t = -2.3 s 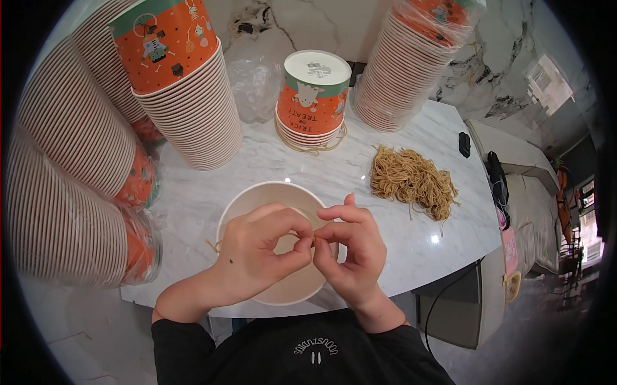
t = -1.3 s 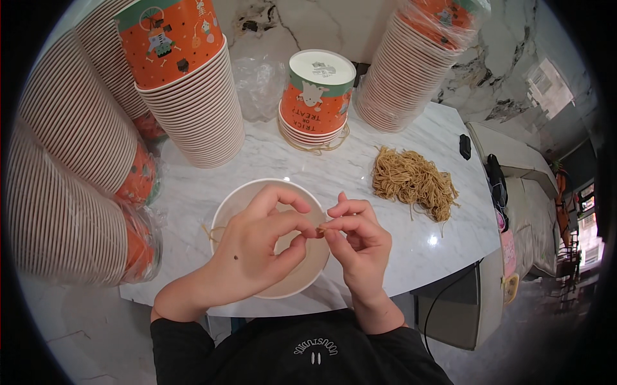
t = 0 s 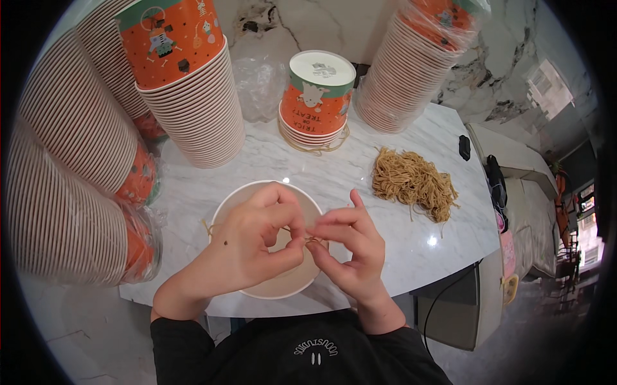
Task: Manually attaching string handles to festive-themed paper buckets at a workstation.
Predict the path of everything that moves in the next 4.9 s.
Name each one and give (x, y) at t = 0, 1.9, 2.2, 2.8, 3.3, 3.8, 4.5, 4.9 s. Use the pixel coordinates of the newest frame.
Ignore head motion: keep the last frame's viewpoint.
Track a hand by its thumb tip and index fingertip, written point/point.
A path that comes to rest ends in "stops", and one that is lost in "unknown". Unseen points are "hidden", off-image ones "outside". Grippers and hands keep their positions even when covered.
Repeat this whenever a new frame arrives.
orange paper bucket with twine handle: (270, 239) (394, 14) (346, 45) (323, 63) (340, 64) stops
orange paper bucket with green band: (174, 38) (174, 38) (174, 38) (176, 27) outside (175, 8) (170, 23) (169, 21)
short stack of orange paper buckets: hidden hidden hidden hidden (154, 42) (181, 68) (176, 77) (172, 84)
left hand: (298, 246)/(292, 242) (266, 256)/(266, 215) (201, 151)/(174, 103) (164, 9)/(148, 9) unknown
right hand: (313, 246)/(314, 237) (375, 66)/(358, 43) (327, 102)/(309, 86) (336, 69)/(359, 43) (298, 95)/(308, 67) (255, 25)/(260, 34) (205, 12)/(235, 23) (208, 8)/(209, 26)

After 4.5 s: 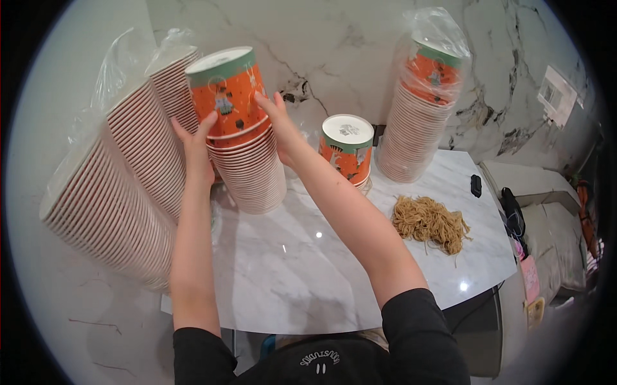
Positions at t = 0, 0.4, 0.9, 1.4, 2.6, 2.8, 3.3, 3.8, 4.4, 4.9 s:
orange paper bucket with green band: (228, 93) (226, 92) (232, 56) (309, 186) (284, 147) (299, 195) (323, 246) stops
short stack of orange paper buckets: (239, 141) (236, 146) (249, 116) (309, 231) (301, 213) (300, 204) (295, 182) stops
piece of tan twine: hidden hidden hidden hidden hidden hidden hidden (429, 244) (391, 264) (403, 258)
left hand: (211, 113)/(181, 120) (195, 115)/(212, 107) (201, 73)/(189, 58) (311, 236)/(266, 204) (310, 208)/(268, 181) (276, 228)/(266, 209) (317, 292)/(322, 271) (326, 321)/(328, 317) (353, 335)/(361, 290) (347, 341)/(347, 324)
right hand: (258, 92)/(276, 96) (259, 89)/(257, 99) (291, 45)/(285, 43) (355, 205)/(344, 190) (325, 187)/(334, 152) (342, 236)/(335, 220) (331, 295)/(332, 280) (431, 250)/(434, 251) (355, 325)/(352, 315) (367, 288)/(363, 279)

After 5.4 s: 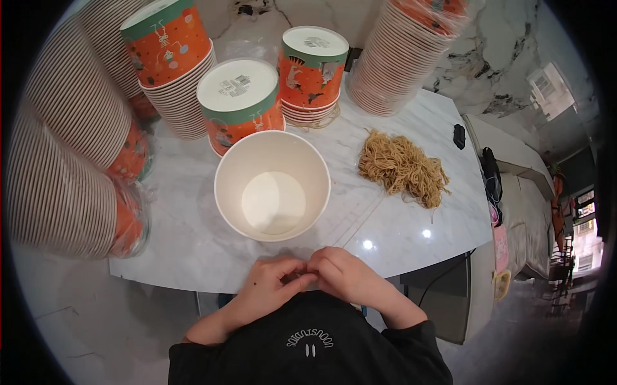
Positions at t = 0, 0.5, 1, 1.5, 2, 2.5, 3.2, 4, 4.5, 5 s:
orange paper bucket with green band: (272, 186) (272, 186) (272, 186) (272, 186) (253, 190) (256, 191) (258, 186) (246, 203) (257, 199) (253, 227)
piece of tan twine: (355, 228) (351, 238) (353, 243) (353, 245) (350, 228) (354, 220) (352, 216) (298, 229) (362, 200) (310, 218)
left hand: (311, 281)/(307, 267) (284, 289)/(288, 283) (286, 290)/(284, 292) (274, 286)/(273, 278) (271, 246)/(282, 227) (268, 249)/(274, 222) (275, 237)/(285, 215) (268, 218)/(267, 218) (285, 217)/(286, 205) (301, 226)/(305, 209)
right hand: (317, 279)/(311, 268) (297, 294)/(289, 281) (297, 294)/(294, 286) (301, 293)/(299, 289) (302, 254)/(305, 249) (297, 244)/(300, 236) (294, 239)/(296, 232) (311, 238)/(311, 224) (291, 224)/(292, 214) (316, 228)/(312, 213)

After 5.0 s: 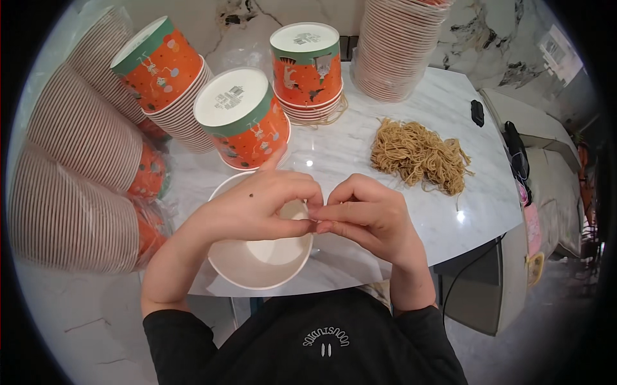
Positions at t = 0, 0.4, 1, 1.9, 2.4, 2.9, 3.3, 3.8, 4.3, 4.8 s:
orange paper bucket with green band: (260, 234) (250, 272) (258, 287) (273, 291) (302, 298) (301, 295) (297, 286) stops
piece of tan twine: (316, 220) (290, 229) (306, 223) (282, 203) (281, 217) (281, 220) (281, 223) (283, 226) (282, 224) (281, 219)
left hand: (309, 228)/(312, 211) (290, 238)/(293, 231) (278, 227)/(287, 238) (269, 225)/(281, 235) (275, 236)/(279, 228) (278, 225)/(277, 214) (275, 232)/(278, 226) (279, 226)/(275, 223) (276, 228)/(275, 228) (280, 230)/(275, 223)
right hand: (322, 231)/(315, 215) (298, 231)/(290, 217) (305, 230)/(301, 211) (292, 219)/(277, 206) (288, 223)/(282, 222) (291, 221)/(285, 220) (289, 221)/(289, 216) (294, 231)/(297, 222) (291, 234)/(295, 225) (297, 237)/(282, 218)

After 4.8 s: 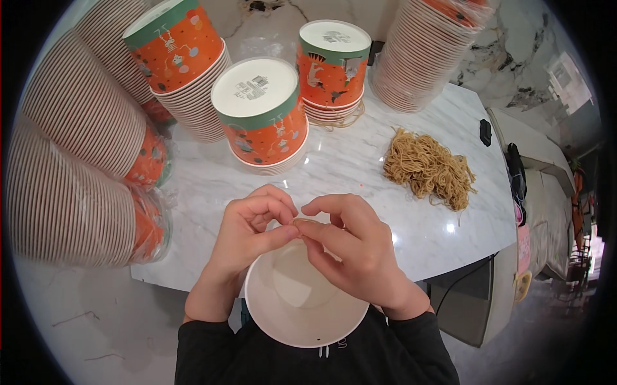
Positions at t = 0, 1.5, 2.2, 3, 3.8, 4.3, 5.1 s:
left hand: (295, 235)/(291, 226) (293, 240)/(290, 230) (293, 239)/(288, 230) (295, 237)/(296, 235) (290, 232)/(290, 225) (289, 225)/(289, 217) (290, 221)/(291, 213)
right hand: (314, 243)/(303, 223) (307, 241)/(311, 231) (308, 239)/(303, 223) (312, 234)/(310, 227) (297, 239)/(297, 224) (302, 234)/(298, 225) (308, 230)/(303, 220)

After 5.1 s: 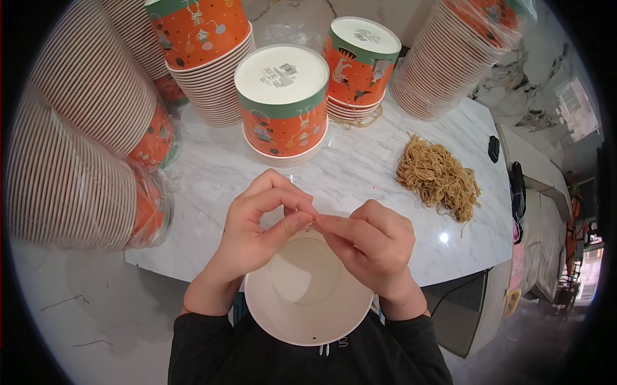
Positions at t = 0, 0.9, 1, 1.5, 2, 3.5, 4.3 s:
piece of tan twine: (314, 221) (328, 222) (330, 219) (337, 222) (325, 229) (324, 229) (344, 219)
left hand: (307, 218)/(310, 210) (316, 228)/(323, 210) (320, 230)/(326, 202) (322, 230)/(325, 222) (322, 227)/(328, 223) (318, 226)/(319, 226) (332, 231)/(335, 214)
right hand: (325, 229)/(323, 218) (327, 229)/(326, 217) (328, 226)/(327, 214) (343, 229)/(346, 221) (329, 237)/(328, 223) (340, 237)/(341, 224) (352, 221)/(360, 214)

